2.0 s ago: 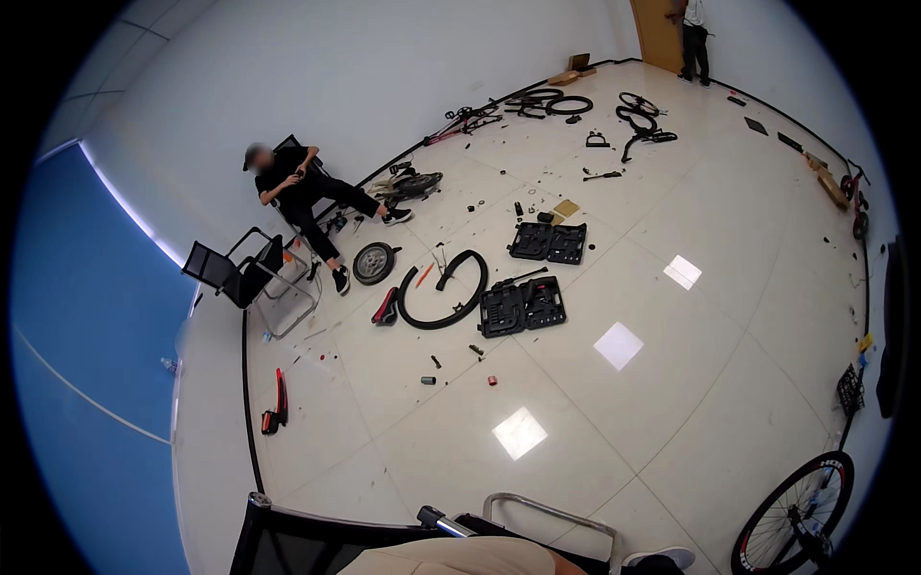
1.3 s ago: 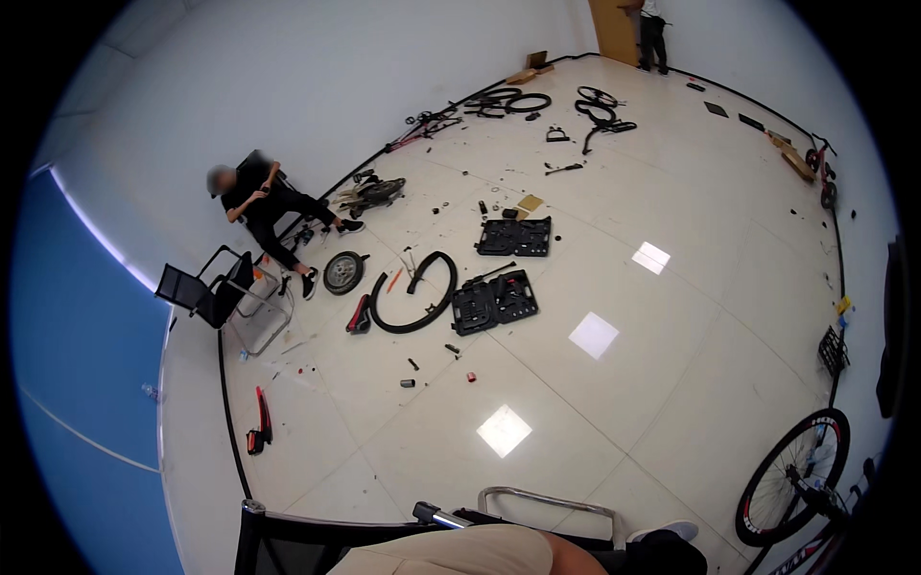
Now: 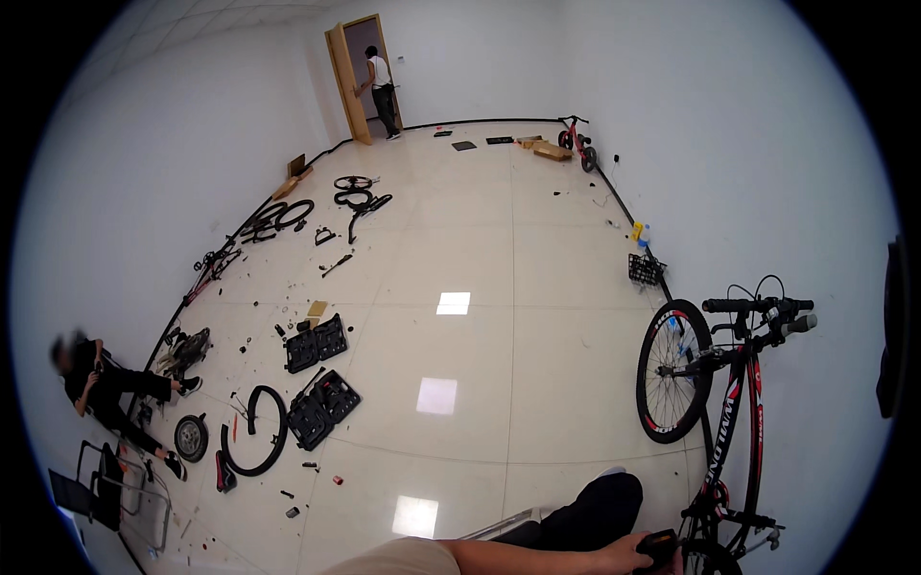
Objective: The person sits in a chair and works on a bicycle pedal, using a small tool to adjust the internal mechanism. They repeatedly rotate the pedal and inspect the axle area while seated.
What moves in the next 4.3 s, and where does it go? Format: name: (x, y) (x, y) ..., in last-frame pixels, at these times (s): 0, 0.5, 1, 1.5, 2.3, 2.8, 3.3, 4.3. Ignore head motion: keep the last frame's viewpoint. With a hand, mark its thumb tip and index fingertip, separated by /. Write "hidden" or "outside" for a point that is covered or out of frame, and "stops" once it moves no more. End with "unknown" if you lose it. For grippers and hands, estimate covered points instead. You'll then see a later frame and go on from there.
black bicycle pedal: (658, 548) (660, 559) (665, 549) (657, 538) (670, 515) stops
left hand: (654, 559)/(658, 546) (644, 551)/(649, 541) (641, 517)/(643, 513) (654, 493)/(658, 489) (676, 517)/(682, 503) (676, 519)/(688, 503) (673, 517)/(680, 504) (681, 518)/(685, 504)
right hand: (680, 550)/(668, 537) (687, 558)/(675, 549) (688, 541)/(676, 534) (680, 530)/(675, 528) (689, 510)/(684, 506) stops

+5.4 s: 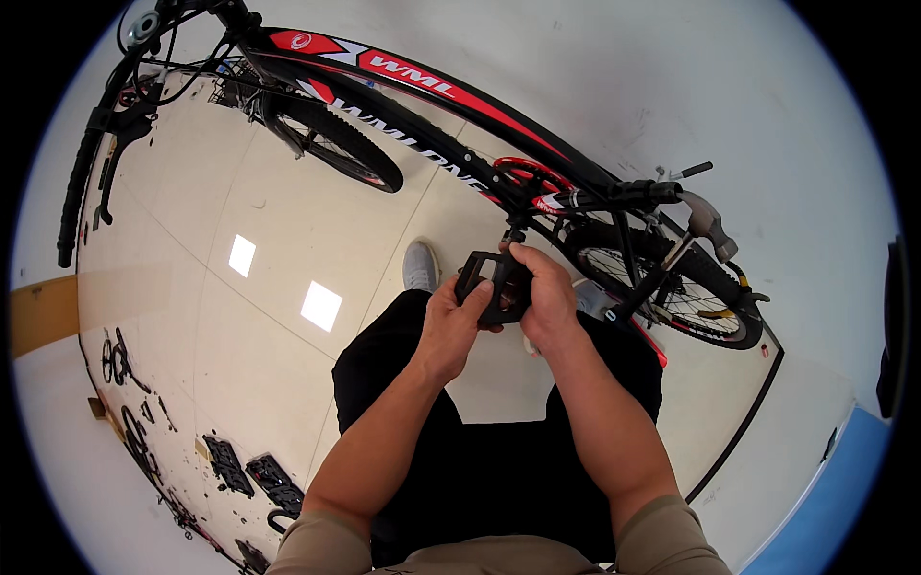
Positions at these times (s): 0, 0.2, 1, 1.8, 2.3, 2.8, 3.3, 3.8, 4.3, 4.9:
left hand: (491, 286)/(494, 282) (502, 290)/(490, 278) (503, 291)/(491, 277) (503, 292)/(487, 277) (504, 292)/(484, 273) (502, 289)/(487, 273) (503, 287)/(492, 275) (500, 288)/(483, 270) stops

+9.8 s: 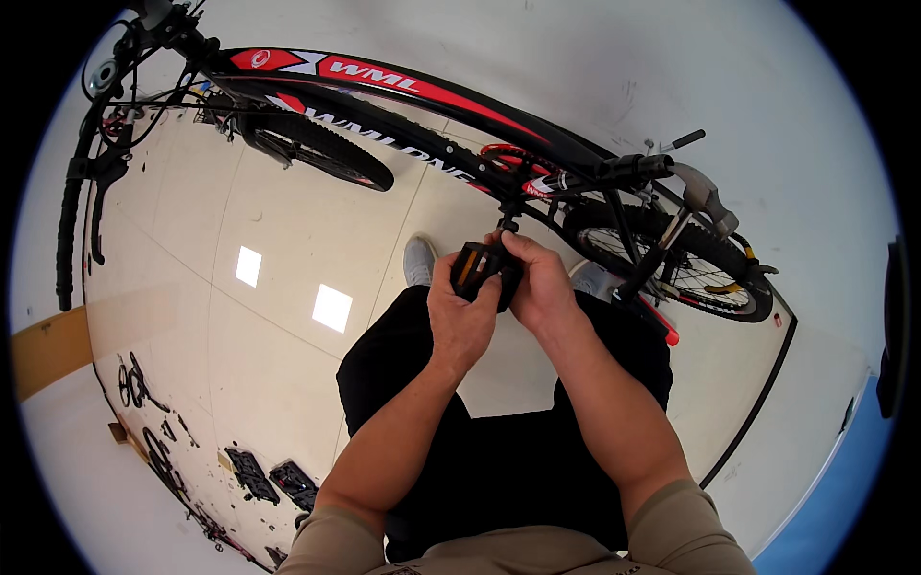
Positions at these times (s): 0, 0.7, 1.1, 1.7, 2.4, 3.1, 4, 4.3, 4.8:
black bicycle pedal: (486, 275) (490, 274) (490, 274) (491, 277) (487, 276) (491, 273) (508, 273) (513, 269) (513, 263)
left hand: (494, 278)/(473, 259) (499, 279)/(479, 258) (498, 280)/(477, 258) (503, 281)/(484, 266) (500, 278)/(481, 265) (503, 283)/(482, 258) (512, 283)/(494, 256) stops

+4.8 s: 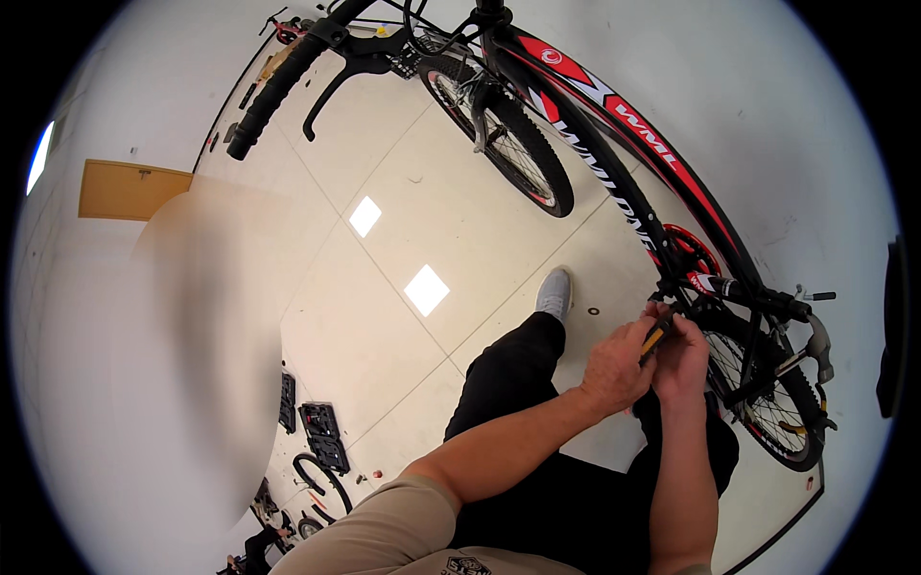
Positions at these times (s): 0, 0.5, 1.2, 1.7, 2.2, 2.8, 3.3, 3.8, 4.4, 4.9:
black bicycle pedal: (656, 335) (639, 334) (635, 338) stops
left hand: (652, 352)/(651, 319) (648, 347)/(640, 317) (617, 328)/(633, 349) (641, 365)/(620, 318) (638, 350)/(622, 329) (638, 350)/(620, 323) (636, 346)/(617, 321) (635, 347)/(615, 324) (633, 343)/(614, 321) (631, 335)/(632, 333)

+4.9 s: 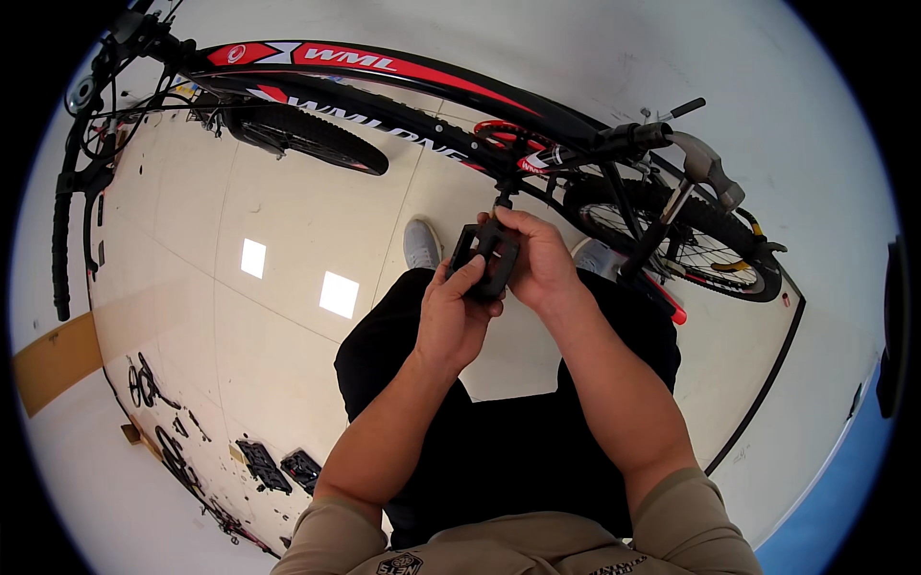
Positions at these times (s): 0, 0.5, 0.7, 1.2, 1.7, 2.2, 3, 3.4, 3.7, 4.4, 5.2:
black bicycle pedal: (485, 260) (482, 258) (482, 255) (480, 255) (480, 254) (481, 259) (479, 258) (481, 259) (480, 259) (482, 256) (490, 309)
left hand: (478, 258)/(482, 253) (489, 263)/(464, 247) (494, 266)/(457, 239) (490, 264)/(462, 243) (490, 262)/(461, 242) (492, 261)/(467, 246) (490, 260)/(463, 244) (483, 260)/(464, 244) (484, 259)/(462, 244) (491, 262)/(460, 239) (491, 305)/(481, 293)
right hand: (507, 208)/(492, 212) (507, 209)/(498, 213) (508, 208)/(500, 211) (509, 210)/(496, 214) (511, 209)/(492, 214) (507, 210)/(495, 213) (506, 209)/(489, 213) (507, 212)/(489, 215) (506, 215)/(488, 217) (505, 207)/(496, 214) (502, 295)/(498, 296)

